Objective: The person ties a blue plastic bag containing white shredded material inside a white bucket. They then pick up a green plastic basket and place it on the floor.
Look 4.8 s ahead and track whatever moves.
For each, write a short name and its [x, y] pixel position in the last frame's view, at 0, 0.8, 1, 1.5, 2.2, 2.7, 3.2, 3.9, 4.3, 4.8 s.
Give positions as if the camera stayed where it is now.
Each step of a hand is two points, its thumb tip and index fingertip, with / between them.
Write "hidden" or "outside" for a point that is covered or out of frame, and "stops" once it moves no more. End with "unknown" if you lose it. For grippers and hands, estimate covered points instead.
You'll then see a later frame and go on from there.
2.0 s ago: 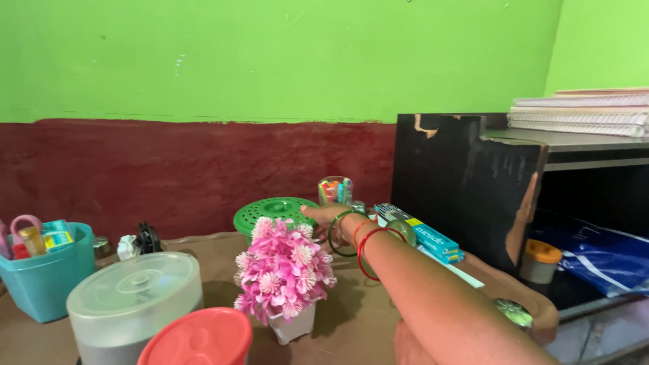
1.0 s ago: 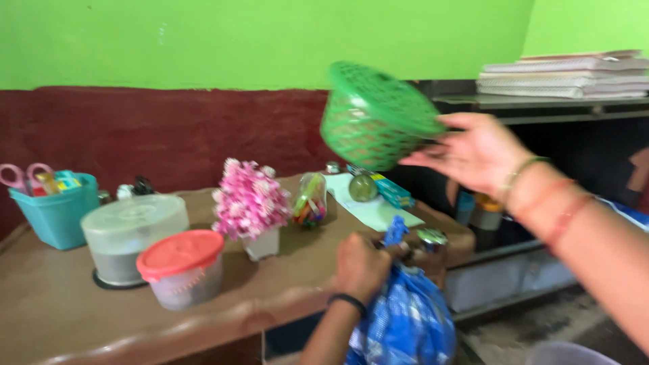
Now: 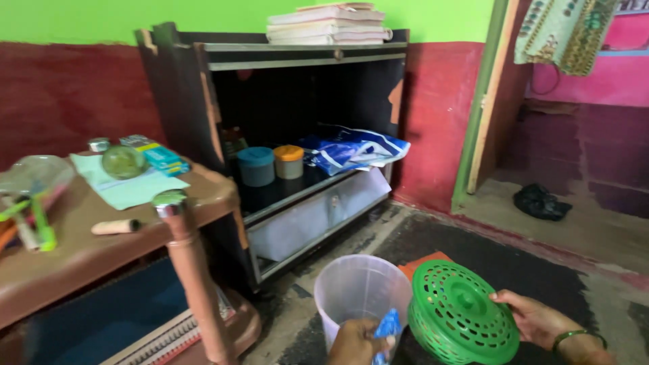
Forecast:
green plastic basket: [442, 335] [405, 359] [400, 348] stops
green perforated basket lid: [465, 307] [408, 347] [406, 354] [408, 355] [413, 352] [457, 305] [470, 341] [457, 334] stops
filled blue plastic bag: [385, 340] outside outside outside outside outside outside outside stops
left hand: [391, 341]/[390, 337] [352, 343]/[350, 330] [358, 352]/[355, 340] [373, 359]/[372, 350] [369, 359]/[370, 348] [360, 357]/[360, 352] [343, 342]/[344, 333] [327, 344]/[323, 327] stops
right hand: [496, 295]/[482, 305] [431, 336]/[425, 347] [415, 336]/[413, 335] [394, 344]/[415, 331] [406, 336]/[425, 319] [480, 286]/[474, 281] outside/[453, 355] [383, 335]/[383, 330] [379, 334]/[371, 324] [389, 334]/[382, 321]

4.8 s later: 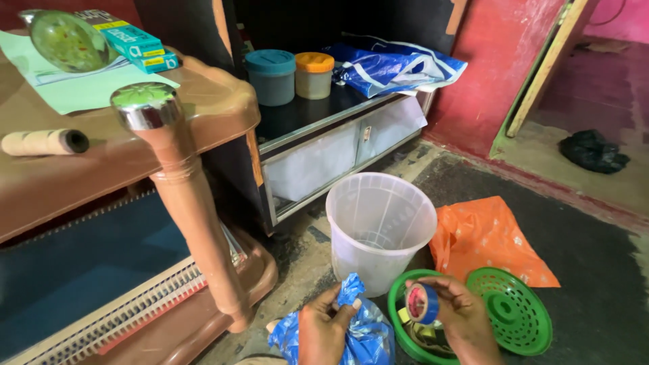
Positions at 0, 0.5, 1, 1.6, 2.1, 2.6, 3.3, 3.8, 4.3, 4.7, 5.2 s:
filled blue plastic bag: [353, 335] [357, 348] [361, 343] [363, 346] [357, 346] [358, 345] [358, 344] [359, 350] [366, 358] [366, 359] [356, 353]
blue tape roll: [422, 303] [380, 306] [380, 297] [380, 294] [375, 314] [375, 315] [375, 321] [377, 312] [385, 323] [385, 320] [386, 314]
left hand: [357, 304]/[348, 283] [367, 307]/[363, 287] [369, 302]/[366, 282] [372, 304]/[367, 282] [379, 315]/[376, 294] [376, 318]/[375, 298] [377, 323]/[375, 303] [379, 318]/[376, 296] [383, 321]/[378, 300] [386, 321]/[380, 299] [388, 311]/[383, 291]
right hand: [429, 300]/[420, 284] [388, 301]/[378, 285] [377, 311]/[380, 283] [380, 310]/[380, 281] [384, 313]/[373, 301] [390, 308]/[379, 297] [386, 318]/[378, 309] [393, 311]/[387, 298] [397, 316]/[398, 311] [401, 318]/[402, 312] [398, 313]/[404, 305]

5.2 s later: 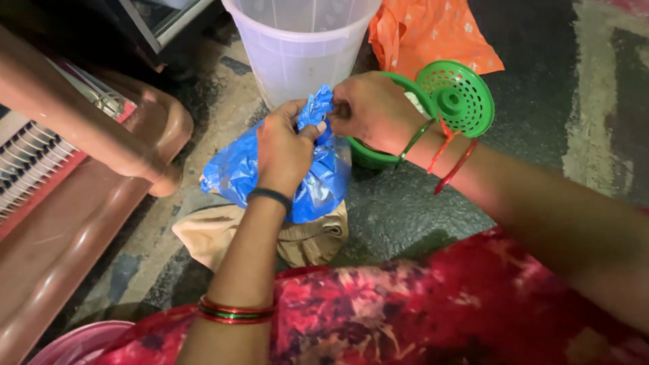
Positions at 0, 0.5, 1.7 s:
blue tape roll: [320, 129] [326, 137] [314, 145]
left hand: [323, 125]/[314, 104] [323, 135]/[315, 112] [315, 148]/[311, 124]
right hand: [334, 124]/[341, 113] [338, 123]/[338, 126] [332, 121]/[336, 119]

